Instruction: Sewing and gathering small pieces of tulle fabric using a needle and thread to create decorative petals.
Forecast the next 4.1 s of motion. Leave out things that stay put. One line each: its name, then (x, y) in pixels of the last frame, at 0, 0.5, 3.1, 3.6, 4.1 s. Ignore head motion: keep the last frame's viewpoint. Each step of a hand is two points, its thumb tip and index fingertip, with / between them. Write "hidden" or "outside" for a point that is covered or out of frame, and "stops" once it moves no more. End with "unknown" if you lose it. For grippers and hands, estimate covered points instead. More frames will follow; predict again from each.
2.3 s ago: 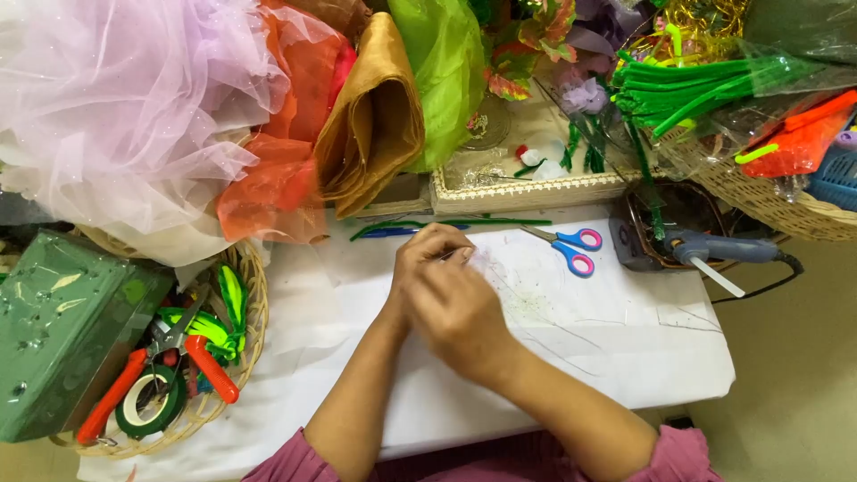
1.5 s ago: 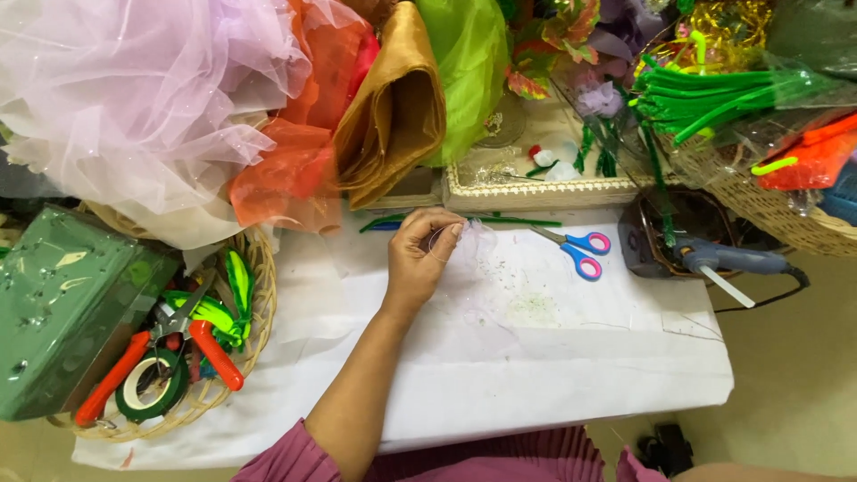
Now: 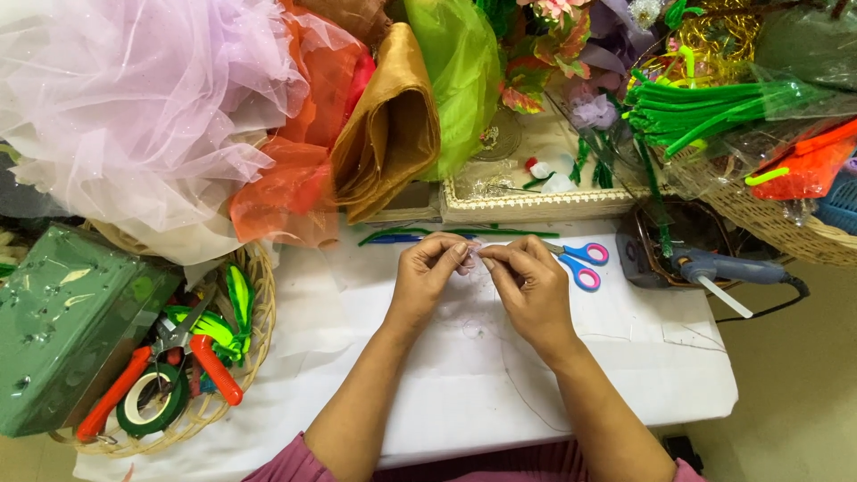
small lilac tulle piece: (470, 254) (473, 256) (463, 256) (457, 243) (453, 239)
sewing needle with thread: (481, 249) (481, 250) hidden hidden (467, 278)
left hand: (466, 244)/(473, 253) (465, 245)/(472, 254) (449, 241)/(453, 236) (448, 240)/(452, 235) (444, 237)/(449, 231)

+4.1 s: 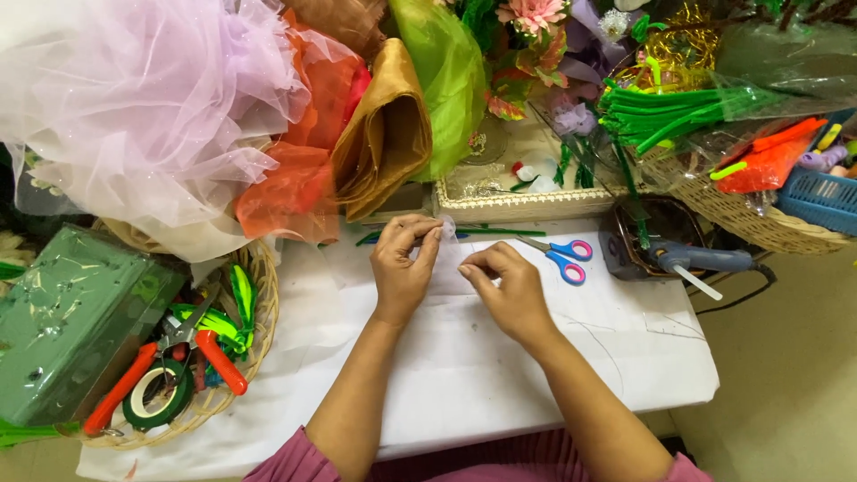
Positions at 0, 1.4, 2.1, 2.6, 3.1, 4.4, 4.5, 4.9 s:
small lilac tulle piece: (446, 230) (455, 257) (464, 265) (469, 262) (473, 254) (539, 246) (537, 249) (512, 257)
sewing needle with thread: (459, 268) (480, 218) (493, 203) (506, 200) (527, 192) (573, 195) (559, 203) (517, 210)
left hand: (438, 229)/(441, 222) (452, 249)/(467, 242) (462, 253)/(474, 249) (458, 257)/(479, 241) (468, 266)/(473, 235) (371, 276)/(362, 233) (391, 277)/(374, 218) (494, 259)/(496, 247)
right hand: (463, 267)/(465, 265) (489, 209)/(486, 213) (506, 197)/(501, 200) (517, 195)/(514, 198) (541, 188)/(534, 194) (585, 191)/(580, 194) (572, 200)/(566, 201) (518, 229)/(513, 224)

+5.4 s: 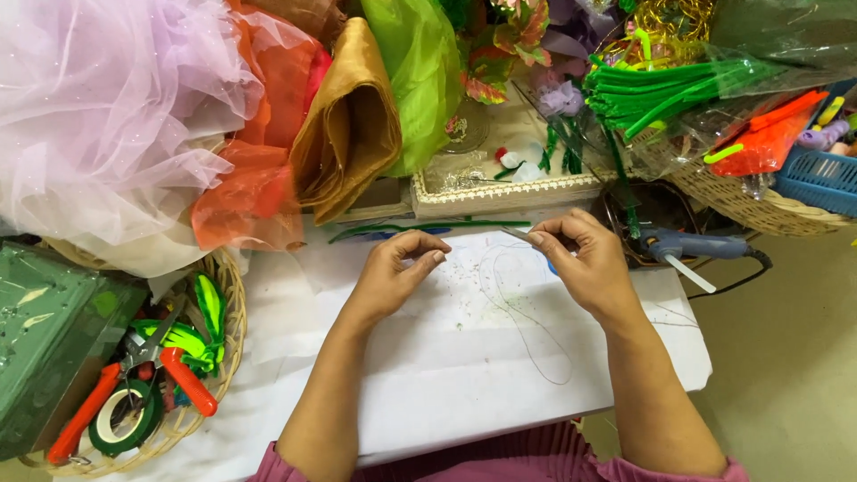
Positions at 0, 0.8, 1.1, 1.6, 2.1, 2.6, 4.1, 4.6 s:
small lilac tulle piece: (459, 257) (451, 257) (446, 256) (426, 240) (448, 243) (445, 237) (445, 242) (451, 245)
sewing needle with thread: (520, 234) hidden hidden (456, 265) (453, 221) (453, 224) (470, 214) (465, 217)
left hand: (442, 254)/(448, 247) (439, 245)/(441, 239) (438, 245)/(440, 240) (433, 241)/(428, 236) (453, 253)/(445, 251) (439, 239)/(435, 236) (434, 235)/(429, 232) (444, 246)/(438, 245)
right hand: (533, 236)/(533, 235) (464, 269)/(464, 243) (463, 242)/(461, 249) (467, 261)/(464, 259) (462, 220)/(448, 236) (468, 225)/(451, 218) (466, 238)/(461, 234) (467, 237)/(458, 236)

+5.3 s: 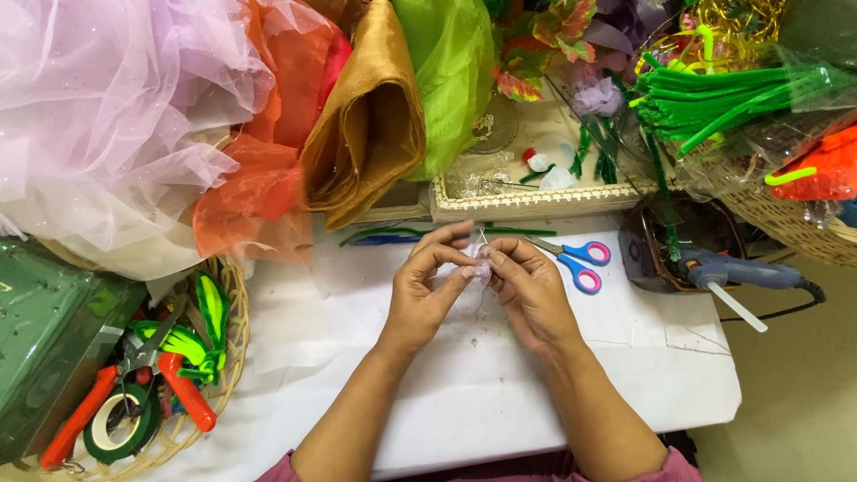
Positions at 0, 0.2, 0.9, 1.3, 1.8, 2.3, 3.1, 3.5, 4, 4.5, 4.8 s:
sewing needle with thread: (482, 234) (482, 235) (484, 236) (478, 238) (476, 243) (488, 236) (483, 239) (482, 238) (485, 237) (485, 235) (507, 238)
left hand: (476, 268)/(474, 261) (467, 263)/(463, 257) (473, 265)/(471, 261) (472, 264)/(465, 265) (472, 264)/(462, 267) (477, 268)/(468, 236) (471, 263)/(469, 251) (466, 257)/(467, 254) (478, 266)/(477, 251) (466, 259)/(465, 253) (453, 250)/(452, 248)
right hand: (491, 251)/(487, 246) (487, 253)/(482, 245) (491, 255)/(484, 250) (489, 254)/(476, 253) (476, 267)/(472, 261) (489, 253)/(485, 249) (484, 259)/(480, 257) (482, 258)/(478, 258) (484, 257)/(482, 257) (485, 256)/(481, 253) (522, 239)/(511, 231)

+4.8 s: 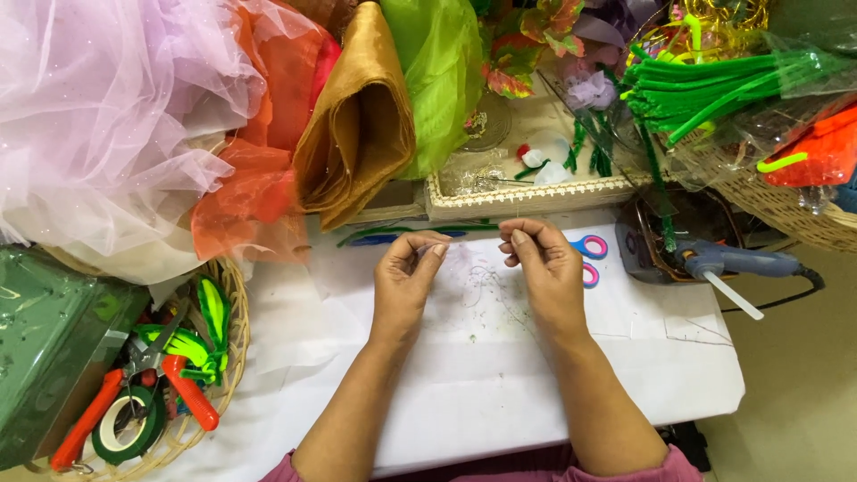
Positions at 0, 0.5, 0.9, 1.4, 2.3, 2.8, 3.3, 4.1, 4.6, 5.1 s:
small lilac tulle piece: (459, 254) (453, 255) (453, 256) (456, 256) (467, 261) stops
sewing needle with thread: (501, 233) (471, 253) (464, 250) (464, 247) (474, 249) (465, 257) stops
right hand: (516, 233)/(504, 226) (482, 257)/(478, 252) (481, 254)/(472, 250) (484, 255)/(471, 247) (481, 256)/(470, 235) (482, 264)/(468, 252) stops

